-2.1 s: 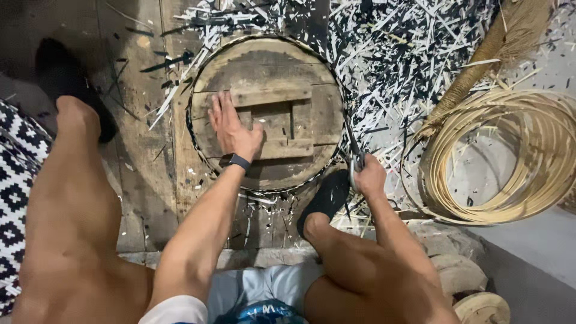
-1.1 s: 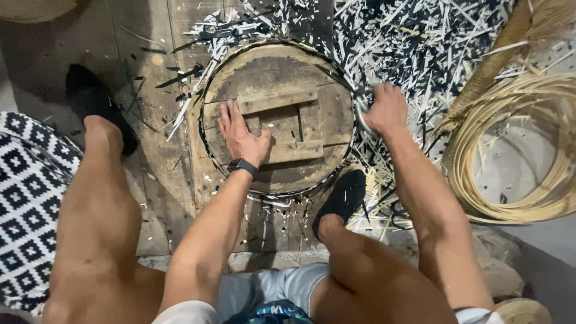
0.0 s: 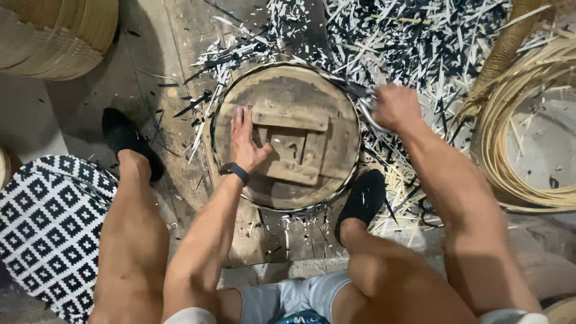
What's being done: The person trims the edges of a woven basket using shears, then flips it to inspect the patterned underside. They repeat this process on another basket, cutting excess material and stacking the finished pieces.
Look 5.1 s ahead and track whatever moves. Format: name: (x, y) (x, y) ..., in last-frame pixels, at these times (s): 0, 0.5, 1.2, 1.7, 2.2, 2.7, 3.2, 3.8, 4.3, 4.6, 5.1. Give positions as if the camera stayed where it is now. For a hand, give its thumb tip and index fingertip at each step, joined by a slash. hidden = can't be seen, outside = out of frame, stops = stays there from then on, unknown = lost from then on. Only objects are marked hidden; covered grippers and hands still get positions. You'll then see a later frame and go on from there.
large metal shears: (362, 97) (361, 100) (315, 76) (379, 122) (381, 133) (367, 137) (370, 114) (419, 133) (400, 138) (383, 143) (370, 115)
left hand: (268, 143)/(250, 106) (268, 136)/(255, 110) (269, 135)/(254, 109) (276, 149)/(226, 155) (280, 160)/(235, 150) (276, 158)/(235, 149) (280, 162)/(236, 149) (273, 154)/(236, 134) (316, 148)/(301, 130) (287, 142)/(256, 123) (272, 154)/(238, 137)
right hand: (378, 106)/(384, 103) (375, 106)/(381, 102) (310, 86)/(320, 100) (379, 133)/(394, 113) (383, 143)/(391, 136) (369, 146)/(379, 145) (374, 125)/(382, 121) (402, 147)/(399, 144) (388, 164)/(382, 148) (380, 156)/(391, 143) (377, 122)/(385, 118)

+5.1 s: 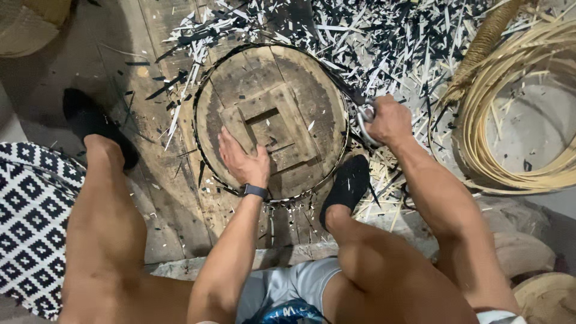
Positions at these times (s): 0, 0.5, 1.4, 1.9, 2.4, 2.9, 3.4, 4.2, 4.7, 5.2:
large metal shears: (360, 107) (370, 118) (363, 102) (359, 107) (361, 104) (359, 101) (363, 103) (341, 78) (396, 108) (350, 88)
round woven basket with wooden disc mold: (271, 122) (268, 120) (268, 121) (267, 122) (265, 123) (271, 126) (267, 128) (271, 129) (269, 135) (269, 137)
left hand: (258, 146)/(221, 127) (249, 140)/(221, 108) (249, 133)/(227, 95) (256, 142)/(208, 149) (253, 145)/(206, 133) (253, 144)/(210, 125) (250, 140)/(212, 110) (250, 139)/(217, 106) (249, 137)/(231, 97) (251, 135)/(231, 94)
right hand: (366, 115)/(375, 110) (371, 122)/(380, 118) (371, 111)/(374, 111) (367, 109)/(372, 110) (370, 109)/(370, 107) (370, 108)/(375, 109) (373, 111)/(378, 109) (354, 89)/(361, 80) (373, 102)/(374, 112) (337, 101)/(349, 114)

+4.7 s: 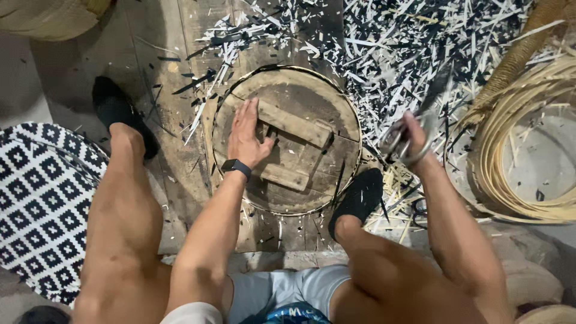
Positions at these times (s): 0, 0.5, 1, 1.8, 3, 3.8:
large metal shears: (419, 124) (375, 100) (366, 119) (368, 113) (356, 91) (369, 104)
left hand: (268, 139)/(255, 98) (270, 137)/(255, 96) (278, 155)/(225, 156) (278, 154)/(229, 150) (270, 146)/(233, 119) (269, 146)/(242, 111)
right hand: (397, 116)/(395, 126) (360, 112)/(370, 126) (374, 132)/(386, 120) (380, 120)/(387, 118) (366, 105)/(377, 94) (377, 116)/(384, 113)

